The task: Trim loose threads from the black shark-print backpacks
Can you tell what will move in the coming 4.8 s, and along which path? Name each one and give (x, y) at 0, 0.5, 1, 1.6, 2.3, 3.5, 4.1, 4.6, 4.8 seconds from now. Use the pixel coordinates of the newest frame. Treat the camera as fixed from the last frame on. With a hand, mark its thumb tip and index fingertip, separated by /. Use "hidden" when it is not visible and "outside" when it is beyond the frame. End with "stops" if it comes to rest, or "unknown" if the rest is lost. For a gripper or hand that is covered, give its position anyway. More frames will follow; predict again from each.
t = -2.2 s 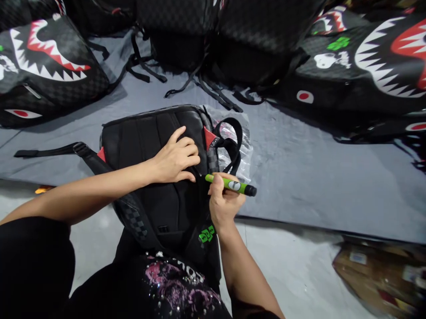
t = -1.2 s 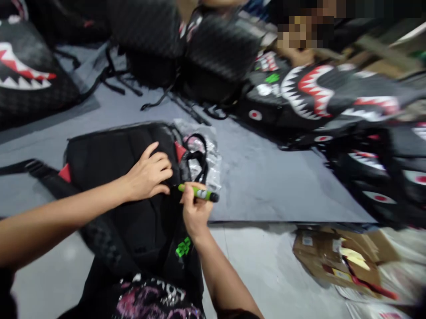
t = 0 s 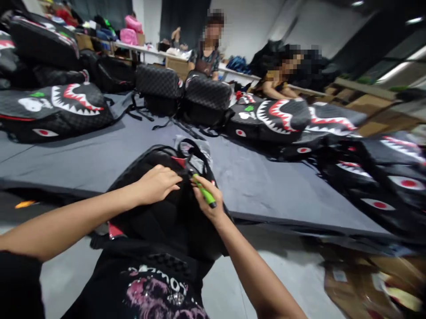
black shark-print backpack: (166, 208) (175, 207) (174, 206) (175, 198) (172, 199) (173, 198) (173, 200) (175, 208) (177, 216)
green thread-trimming pen: (204, 192) (188, 195) (204, 188) (198, 183) (193, 181) (194, 183) (192, 181) (174, 192) (173, 190)
left hand: (175, 181)/(176, 180) (180, 167)/(187, 147) (176, 178)/(203, 155) (181, 170)/(200, 147) (182, 166)/(198, 148) (186, 171)/(198, 141) (184, 172)/(196, 143) (145, 186)/(164, 145) (143, 180)/(164, 146)
right hand: (196, 188)/(194, 177) (182, 189)/(180, 181) (195, 187)/(196, 178) (193, 182)/(186, 179) (189, 182)/(182, 177) (190, 183)/(183, 178) (188, 181)/(181, 177) (168, 190)/(162, 184) (168, 189)/(162, 185)

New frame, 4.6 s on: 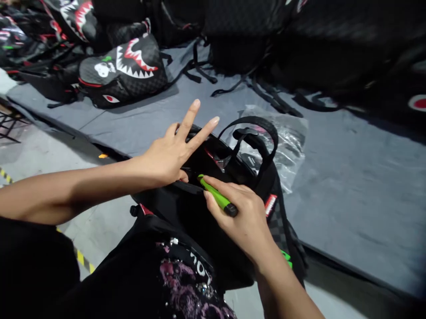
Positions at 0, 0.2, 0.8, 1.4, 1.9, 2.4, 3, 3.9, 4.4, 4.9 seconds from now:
black shark-print backpack: (213, 217) (213, 222) (214, 214) (211, 205) (212, 202) (210, 202) (209, 200) (197, 205) (196, 205) (181, 212)
green thread-trimming pen: (217, 196) (217, 190) (208, 179) (208, 170) (208, 172) (206, 169) (205, 167) (261, 173) (341, 184) (267, 222)
black and pink tag card: hidden hidden hidden hidden hidden hidden hidden hidden (308, 161) (210, 167)
left hand: (181, 172)/(220, 120) (182, 163)/(220, 121) (188, 152)/(225, 124) (191, 150)/(225, 124) (190, 149)/(224, 124) (191, 149)/(224, 124) (191, 149)/(222, 125) (177, 154)/(199, 128) (184, 150)/(204, 124) (207, 167)/(205, 158)
right hand: (209, 190)/(202, 178) (209, 187)/(203, 177) (202, 177)/(196, 166) (200, 168)/(196, 159) (201, 167)/(197, 158) (200, 165)/(196, 157) (199, 165)/(195, 157) (256, 170)/(263, 174) (322, 174)/(308, 164) (241, 191)/(233, 164)

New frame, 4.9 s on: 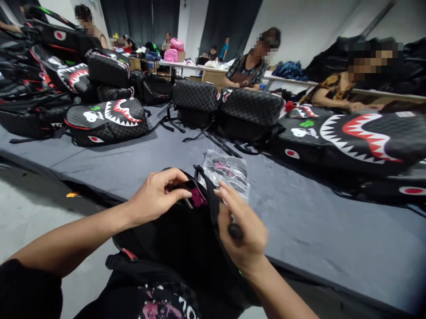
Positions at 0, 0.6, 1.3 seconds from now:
green thread-trimming pen: (234, 227) (185, 195) (185, 202)
black and pink tag card: (196, 197) (173, 193) (176, 200)
left hand: (195, 197)/(192, 191) (157, 202)/(152, 178) (156, 202)/(152, 183)
right hand: (217, 211)/(211, 193) (192, 193)/(181, 190) (190, 199)/(182, 201)

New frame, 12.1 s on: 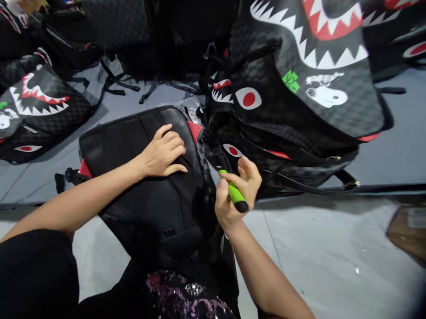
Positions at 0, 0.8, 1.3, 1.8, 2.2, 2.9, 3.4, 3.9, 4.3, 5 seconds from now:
green thread-trimming pen: (233, 191) (186, 168) (182, 165) (170, 142) (228, 124) (215, 166) (209, 163) (207, 160) (207, 160) (189, 218)
black shark-print backpack: (150, 186) (147, 193) (142, 193) (140, 189) (145, 184) (142, 181) (139, 179) (139, 177) (146, 185) (150, 254)
left hand: (189, 172)/(182, 155) (180, 159)/(178, 158) (174, 153)/(176, 148) (171, 150)/(169, 136) (189, 168)/(186, 157) (182, 162)/(175, 160) (179, 162)/(172, 162) (179, 160)/(173, 160) (181, 156)/(170, 153) (152, 201)/(151, 200)
right hand: (217, 182)/(217, 173) (188, 163)/(189, 164) (187, 161)/(186, 159) (174, 141)/(171, 138) (227, 109)/(211, 124) (197, 157)/(199, 164) (190, 159)/(193, 164) (189, 158)/(191, 165) (190, 159)/(193, 165) (172, 206)/(171, 193)

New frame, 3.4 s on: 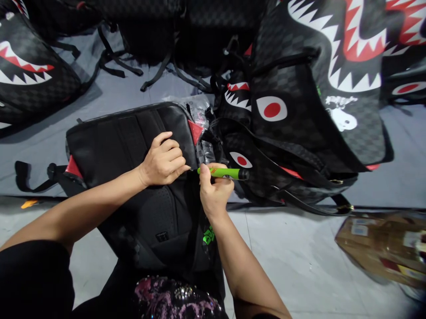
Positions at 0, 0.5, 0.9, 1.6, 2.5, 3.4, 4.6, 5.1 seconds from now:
green thread-trimming pen: (223, 173) (221, 169) (221, 170) (206, 243) (197, 221) (184, 214) stops
black shark-print backpack: (140, 182) (140, 180) (146, 189) (153, 279) (169, 232) (159, 222) stops
left hand: (188, 167)/(179, 165) (190, 165)/(180, 164) (191, 160)/(177, 154) (165, 221)/(158, 214) (168, 194)/(193, 162) (169, 182)/(192, 161) (169, 185)/(191, 161) (168, 188)/(191, 161)
right hand: (202, 165)/(202, 171) (201, 164)/(200, 171) (203, 166)/(202, 171) (185, 225)/(186, 211) (185, 224)/(179, 209) (177, 215)/(167, 206) (176, 212)/(172, 204) (175, 212)/(172, 204)

